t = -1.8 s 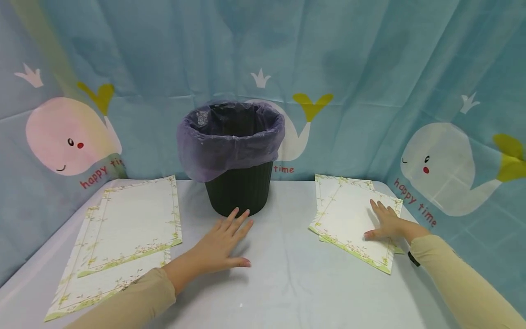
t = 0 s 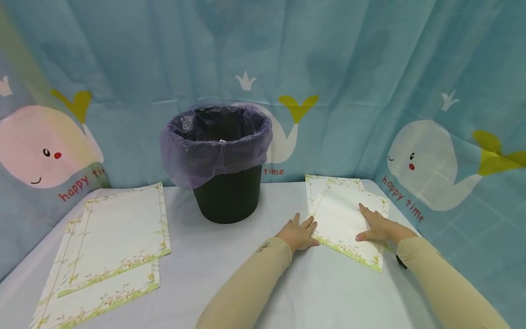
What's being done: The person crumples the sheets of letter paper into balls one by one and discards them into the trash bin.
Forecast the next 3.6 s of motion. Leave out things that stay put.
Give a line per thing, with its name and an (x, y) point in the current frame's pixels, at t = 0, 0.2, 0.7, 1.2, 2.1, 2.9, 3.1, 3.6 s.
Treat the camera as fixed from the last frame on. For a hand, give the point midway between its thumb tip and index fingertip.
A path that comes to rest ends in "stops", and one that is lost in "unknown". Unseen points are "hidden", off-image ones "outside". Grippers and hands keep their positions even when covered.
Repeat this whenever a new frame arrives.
floral-bordered letter paper sheet: (347, 224) (347, 224) (338, 228) (304, 220) (264, 210) (243, 200) (244, 201) (242, 206)
right hand: (354, 223) (355, 224) (345, 227) (322, 218) (275, 202) (260, 184) (257, 181) (236, 201)

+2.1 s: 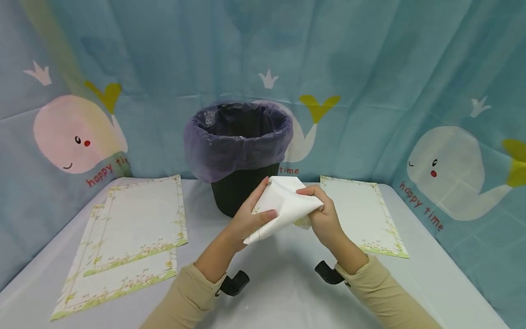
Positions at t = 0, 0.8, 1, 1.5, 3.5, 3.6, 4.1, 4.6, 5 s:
floral-bordered letter paper sheet: (284, 207) (265, 195) (266, 196) (263, 201) (271, 186) (261, 189) (259, 192) (268, 175) (265, 182)
left hand: (269, 195) (257, 191) (258, 193) (254, 200) (246, 175) (244, 175) (231, 184) (249, 177) (243, 177)
right hand: (294, 200) (284, 181) (281, 178) (259, 196) (265, 179) (260, 181) (253, 186) (268, 158) (270, 168)

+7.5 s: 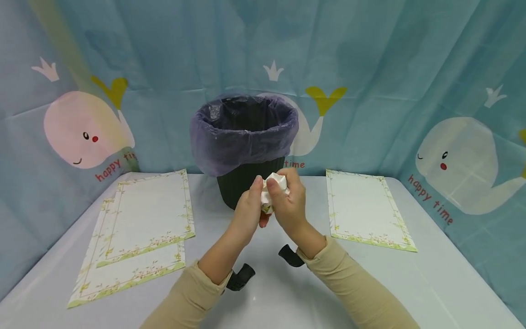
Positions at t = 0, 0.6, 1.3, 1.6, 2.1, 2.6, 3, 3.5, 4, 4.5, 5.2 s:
floral-bordered letter paper sheet: (273, 190) (270, 183) (255, 179) (264, 182) (270, 187) (269, 187) (261, 177) (261, 178) (264, 185) (264, 189) (266, 189)
left hand: (262, 193) (255, 186) (242, 182) (253, 183) (257, 192) (258, 179) (254, 181) (251, 185) (258, 187) stops
right hand: (267, 182) (264, 171) unknown

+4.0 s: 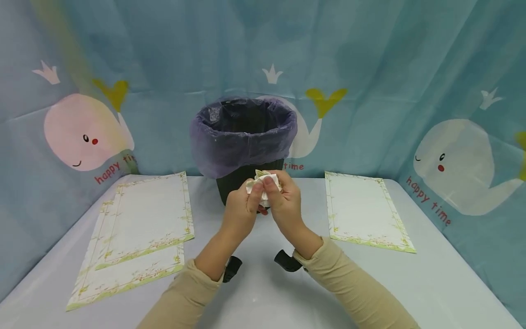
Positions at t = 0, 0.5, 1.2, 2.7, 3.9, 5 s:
left hand: (258, 188) (254, 188) (255, 189) (252, 183) (244, 184) (244, 167)

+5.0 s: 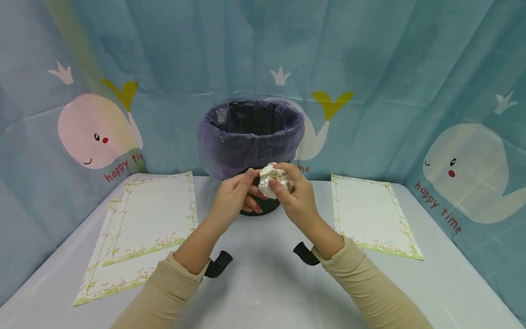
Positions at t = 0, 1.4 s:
floral-bordered letter paper sheet: (274, 181) (270, 101)
right hand: (266, 173) (279, 84)

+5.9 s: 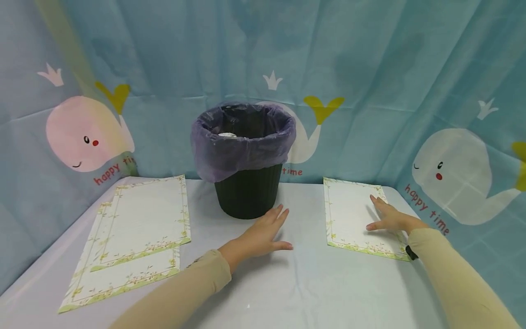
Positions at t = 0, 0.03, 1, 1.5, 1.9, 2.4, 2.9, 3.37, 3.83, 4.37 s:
floral-bordered letter paper sheet: (363, 217) (363, 217) (356, 218) (345, 226) (324, 212) (303, 215) (292, 216) (296, 213) (299, 207) (279, 228)
left hand: (286, 230) (288, 230) (323, 224) (321, 219) (311, 215) (295, 193) (297, 218) (294, 219) (259, 177) (265, 210)
right hand: (365, 214) (365, 215) (362, 220) (352, 227) (339, 216) (306, 199) (284, 209) (287, 210) (302, 207) (273, 228)

